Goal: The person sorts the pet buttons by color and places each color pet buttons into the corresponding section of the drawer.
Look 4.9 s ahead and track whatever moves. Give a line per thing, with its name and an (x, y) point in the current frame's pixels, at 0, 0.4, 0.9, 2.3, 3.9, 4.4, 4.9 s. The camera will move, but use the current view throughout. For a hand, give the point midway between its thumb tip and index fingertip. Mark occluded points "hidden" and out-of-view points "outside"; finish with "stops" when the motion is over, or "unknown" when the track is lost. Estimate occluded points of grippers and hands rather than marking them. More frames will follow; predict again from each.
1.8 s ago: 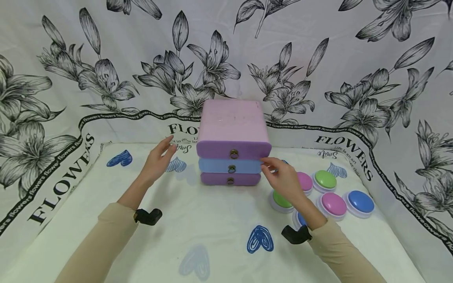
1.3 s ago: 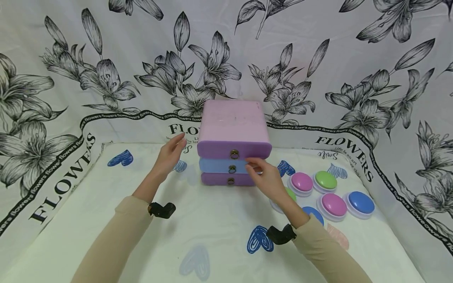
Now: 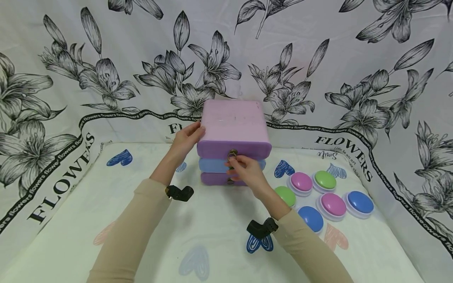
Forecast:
purple plastic drawer: (234, 149) (234, 149) (234, 152) (234, 164) (234, 174) stops
right hand: (224, 160) (222, 159) (224, 161) (224, 189) (225, 214) (225, 216) (224, 221)

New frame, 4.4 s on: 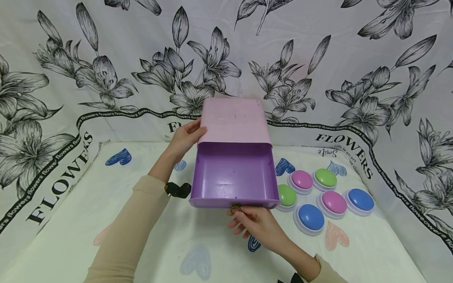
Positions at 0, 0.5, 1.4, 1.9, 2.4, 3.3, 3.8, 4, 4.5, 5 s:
green pet button: (285, 197) (285, 197) (285, 197) (285, 197) (285, 197) (285, 196) (285, 196) (285, 196) (285, 193) (291, 186)
right hand: (226, 215) (226, 221) (229, 224) (249, 229) (271, 214) (281, 194) (279, 197) (281, 196) (281, 193) (286, 185)

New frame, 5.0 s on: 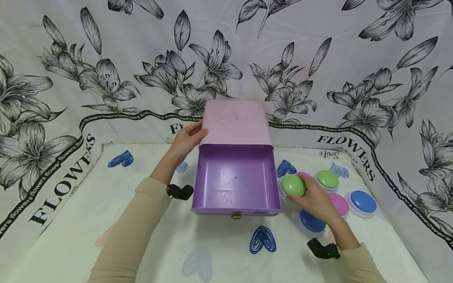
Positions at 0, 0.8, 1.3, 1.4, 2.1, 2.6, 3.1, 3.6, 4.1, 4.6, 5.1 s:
green pet button: (292, 187) (301, 174) (303, 167) (301, 166) (279, 163) (254, 169) (237, 169) (222, 174) (215, 175) (218, 177) (219, 177)
right hand: (288, 187) (300, 173) (300, 167) (299, 166) (276, 164) (250, 169) (232, 169) (216, 174) (210, 174) (213, 176) (210, 170)

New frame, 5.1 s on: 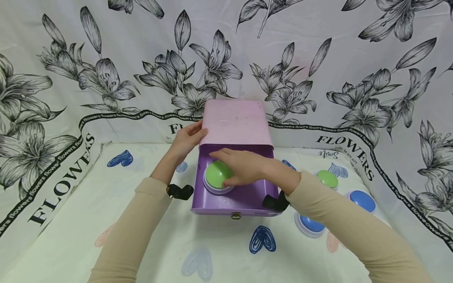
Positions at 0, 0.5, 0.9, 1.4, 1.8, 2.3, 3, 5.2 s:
green pet button: (327, 180) (327, 180) (327, 180) (327, 180) (327, 180) (327, 180) (326, 180) (312, 157)
right hand: (210, 170) (219, 162) (242, 141) (280, 124) (301, 127) (320, 142) (326, 170) (307, 155)

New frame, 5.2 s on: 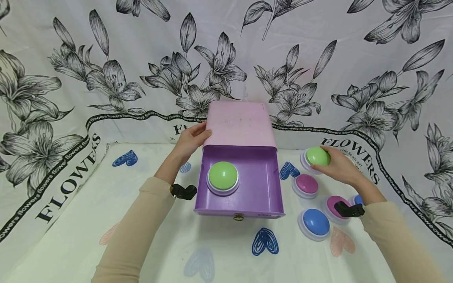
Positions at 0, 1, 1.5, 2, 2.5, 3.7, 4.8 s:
green pet button: (316, 159) (298, 151) (276, 161) (262, 174) (258, 182) (256, 185) (256, 191)
right hand: (311, 157) (293, 152) (271, 162) (256, 175) (253, 181) (250, 184) (248, 186)

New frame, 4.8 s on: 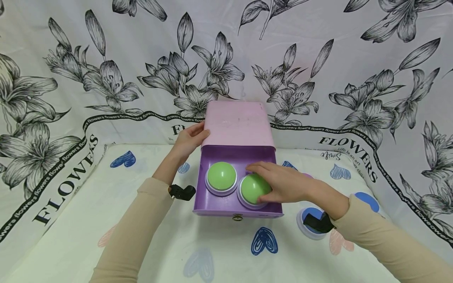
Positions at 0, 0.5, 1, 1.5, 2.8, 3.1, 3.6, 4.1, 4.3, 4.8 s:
right hand: (247, 186) (246, 185) (245, 203) (236, 235) (228, 231) (228, 230) (227, 224) (228, 223) (228, 223) (231, 220)

